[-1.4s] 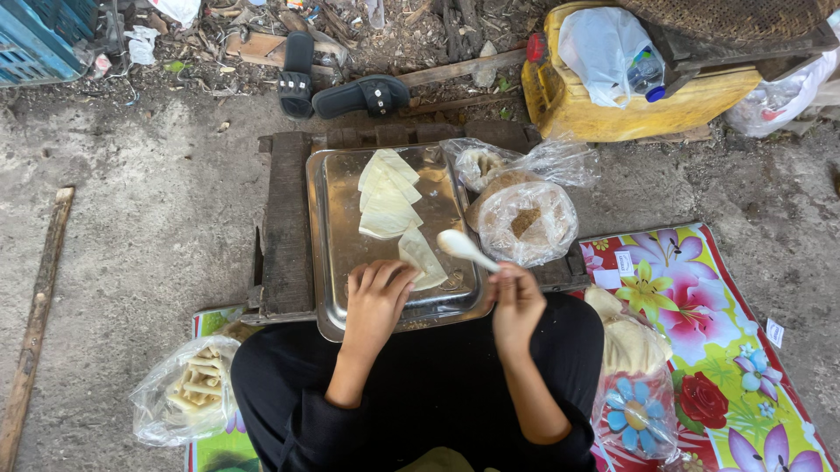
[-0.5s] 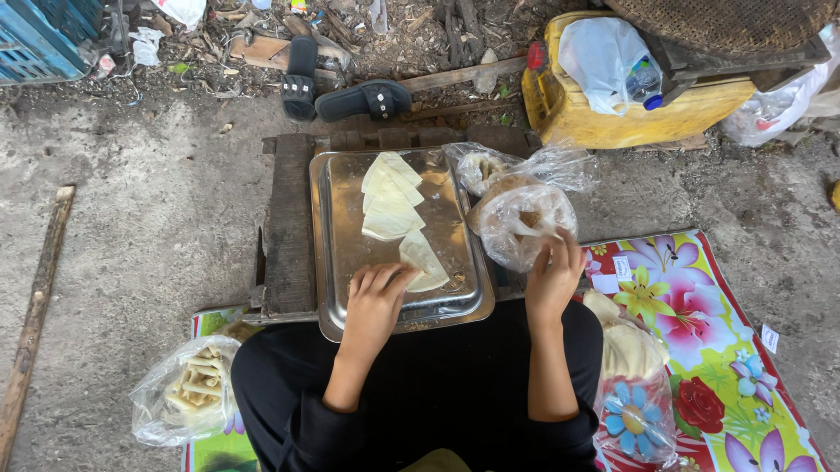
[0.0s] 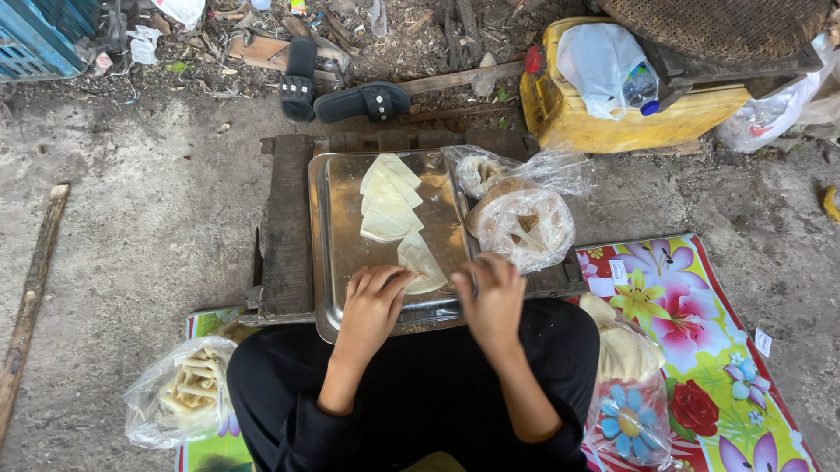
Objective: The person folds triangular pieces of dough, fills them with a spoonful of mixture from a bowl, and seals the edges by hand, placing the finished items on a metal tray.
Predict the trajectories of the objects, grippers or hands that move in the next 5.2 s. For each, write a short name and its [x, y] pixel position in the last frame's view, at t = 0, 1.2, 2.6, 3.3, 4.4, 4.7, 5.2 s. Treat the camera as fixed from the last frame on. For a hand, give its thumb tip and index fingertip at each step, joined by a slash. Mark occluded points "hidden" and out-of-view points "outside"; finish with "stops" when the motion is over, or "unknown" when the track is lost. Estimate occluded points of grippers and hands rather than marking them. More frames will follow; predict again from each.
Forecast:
triangular dough piece: [420, 264] [411, 255] [409, 248] [412, 244] [416, 239] [419, 239] [423, 258]
left hand: [401, 292]/[410, 275] [402, 263]/[399, 260] [410, 265]/[406, 256] [407, 259]/[406, 255] [411, 258]/[413, 238] [413, 257]/[413, 244] [420, 272]/[418, 256]
right hand: [457, 275]/[469, 266] [417, 272]/[422, 264] [417, 259]/[419, 254] [419, 263]/[420, 251] [422, 251]/[424, 244] [424, 248]/[424, 244] [427, 267]/[429, 260]

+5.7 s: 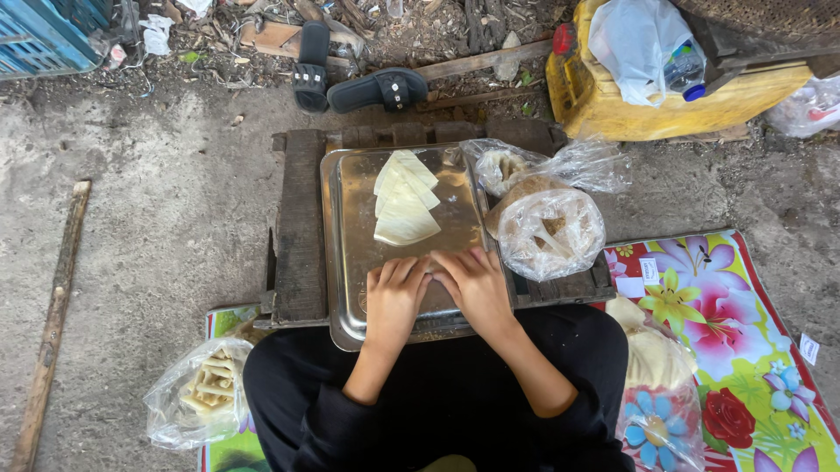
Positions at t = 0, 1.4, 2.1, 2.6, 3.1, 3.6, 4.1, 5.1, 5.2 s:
white plastic spoon: [551, 241] [541, 243] [546, 228] [558, 227] [555, 236] [490, 268] [420, 292] [546, 241] [546, 242]
triangular dough piece: [430, 267] [196, 377] hidden hidden hidden hidden hidden hidden hidden
triangular dough piece: [404, 223] [404, 223] [404, 216] [403, 222] [411, 279] [410, 279] [410, 276] stops
left hand: [430, 276]/[426, 256] [212, 383]/[189, 386] [373, 261]/[376, 244] [391, 252]/[387, 252] [393, 320]/[391, 311] [390, 312]/[387, 308] [403, 307]/[399, 298] [415, 311]/[407, 291] [415, 309]/[410, 291]
right hand: [438, 274]/[440, 265] [550, 264]/[561, 247] [561, 246]/[562, 231] [583, 241]/[584, 233] [594, 251]/[588, 248] [542, 284]/[534, 280] [464, 320]/[455, 313] [553, 270]/[555, 251] [551, 266]/[561, 238]

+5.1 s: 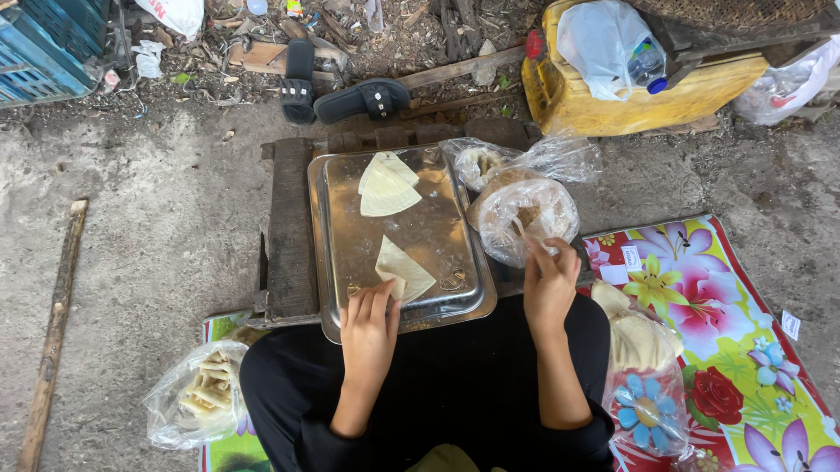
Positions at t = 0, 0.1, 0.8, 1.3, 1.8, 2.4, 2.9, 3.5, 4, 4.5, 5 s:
triangular dough piece: [402, 273] [402, 273] [399, 267] [394, 267] [393, 264] [392, 258] [392, 255] [390, 253] stops
left hand: [399, 302]/[390, 283] [399, 300]/[393, 282] [395, 302]/[393, 293] [403, 307]/[395, 288] [385, 270]/[382, 270] [384, 264]/[382, 261] [392, 268]/[387, 267] [385, 274]/[383, 265] [386, 271]/[383, 262] [379, 275]/[383, 258] [376, 274]/[381, 251]
right hand: [530, 258]/[530, 239] [528, 254]/[534, 227] [413, 304]/[417, 284] [409, 311]/[407, 290] [400, 270]/[396, 264] [403, 268]/[398, 260] [398, 270]/[407, 266] [397, 271]/[403, 264] [396, 266]/[396, 257] [399, 268]/[399, 262] [394, 268]/[392, 254]

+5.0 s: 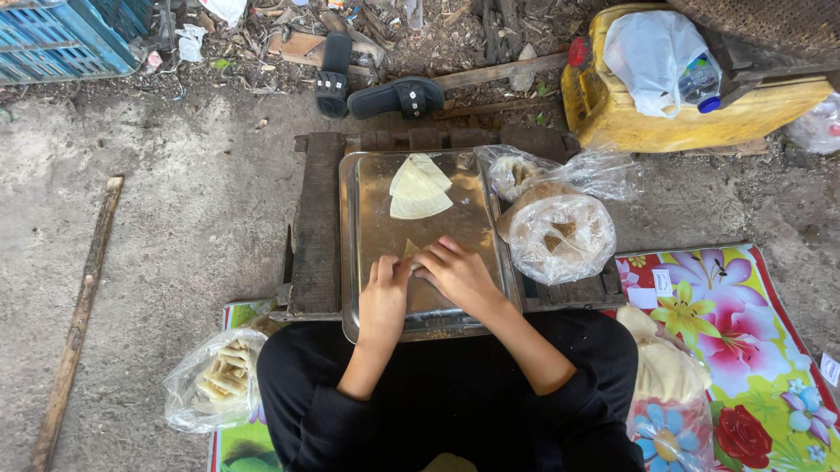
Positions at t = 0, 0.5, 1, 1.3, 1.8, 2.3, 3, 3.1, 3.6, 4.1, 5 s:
white plastic spoon: [566, 243] [566, 243] [566, 243] [566, 243] [566, 243] [566, 243] [556, 249] [557, 248] [555, 248] [570, 243] [450, 289]
triangular dough piece: [412, 256] [419, 264] [420, 263] [419, 264] [418, 262] [425, 249] [213, 382] hidden hidden hidden hidden
triangular dough piece: [419, 198] [419, 198] [419, 198] [419, 198] [419, 198] [419, 198] [419, 198] [419, 198] [419, 198] [419, 195] [428, 281]
left hand: [401, 280]/[408, 257] [418, 280]/[414, 275] [416, 277]/[414, 268] [418, 277]/[413, 264] [410, 270]/[413, 250] [423, 268]/[420, 240] [215, 394]/[182, 393] [210, 398]/[177, 400] [380, 259]/[380, 243] [400, 216]/[396, 213] [405, 319]/[411, 310]
right hand: [419, 275]/[419, 261] [425, 278]/[428, 271] [425, 277]/[424, 265] [425, 272]/[426, 266] [426, 272]/[430, 263] [484, 249]/[485, 233] [556, 261]/[563, 248] [565, 262]/[564, 249] [560, 252]/[558, 246] [605, 253]/[597, 251] [489, 300]/[482, 289]

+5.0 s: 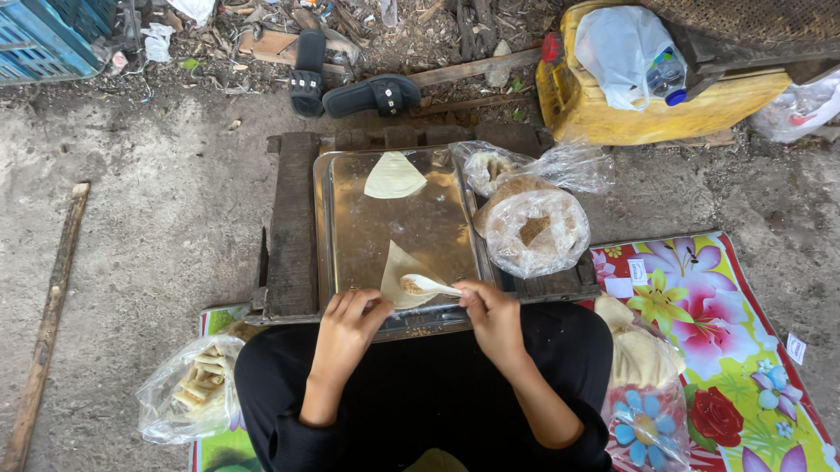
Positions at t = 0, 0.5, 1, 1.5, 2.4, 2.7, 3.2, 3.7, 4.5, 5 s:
white plastic spoon: [428, 285] [422, 286] [540, 236] [536, 240] stops
triangular dough piece: [406, 277] [405, 278] [411, 276] [412, 275] [409, 273] [404, 272] [400, 269] [399, 264] stops
left hand: [382, 316]/[388, 306] [383, 311]/[373, 298] [405, 300]/[402, 292] [408, 305]/[407, 291] [410, 315]/[410, 293] [405, 309]/[405, 297] [391, 268]/[387, 271] [395, 273]/[389, 255] [395, 284]/[395, 269] [390, 279]/[391, 271]
right hand: [466, 293]/[459, 283] [459, 311]/[449, 301] [571, 265]/[569, 258] [547, 257]/[545, 240] [425, 297]/[431, 278] [416, 303]/[419, 281] [408, 271]/[407, 263] [405, 282]/[409, 277] [409, 278]/[408, 269] [404, 276]/[409, 266]

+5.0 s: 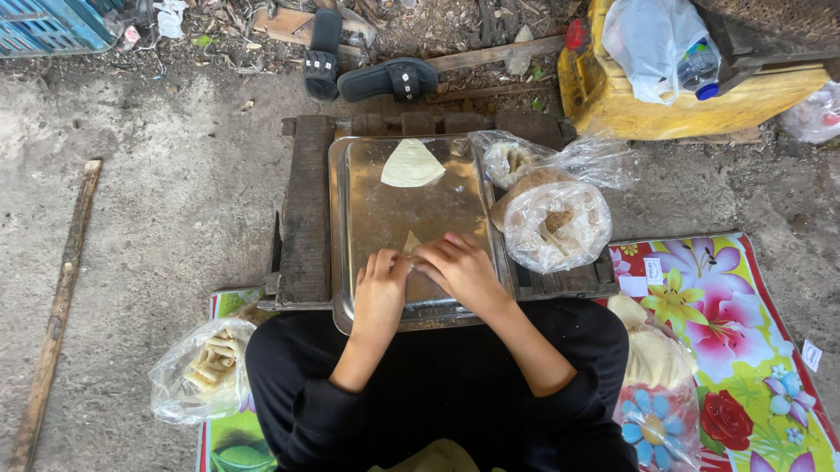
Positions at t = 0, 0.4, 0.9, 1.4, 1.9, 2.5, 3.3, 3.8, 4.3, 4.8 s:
white plastic spoon: [554, 239] [554, 239] [554, 239] [554, 239] [554, 239] [554, 239] [549, 240] [556, 233] [565, 232] [571, 241]
triangular dough piece: [412, 252] [410, 249] [409, 249] [410, 246] [411, 247] [413, 233] [198, 375] hidden hidden hidden
left hand: [405, 270]/[407, 262] [405, 267]/[401, 265] [405, 262]/[401, 259] [401, 259]/[402, 254] [408, 262]/[405, 244] [404, 244]/[397, 219] [194, 396]/[168, 401] [359, 274]/[357, 260] [418, 191]/[412, 180] [407, 182]/[402, 180]
right hand: [420, 268]/[424, 257] [417, 269]/[418, 256] [416, 264]/[418, 257] [417, 256]/[419, 250] [417, 252]/[416, 245] [561, 220]/[563, 208] [571, 246]/[569, 242] [575, 247]/[567, 238] [604, 248]/[596, 245] [615, 267]/[606, 263]

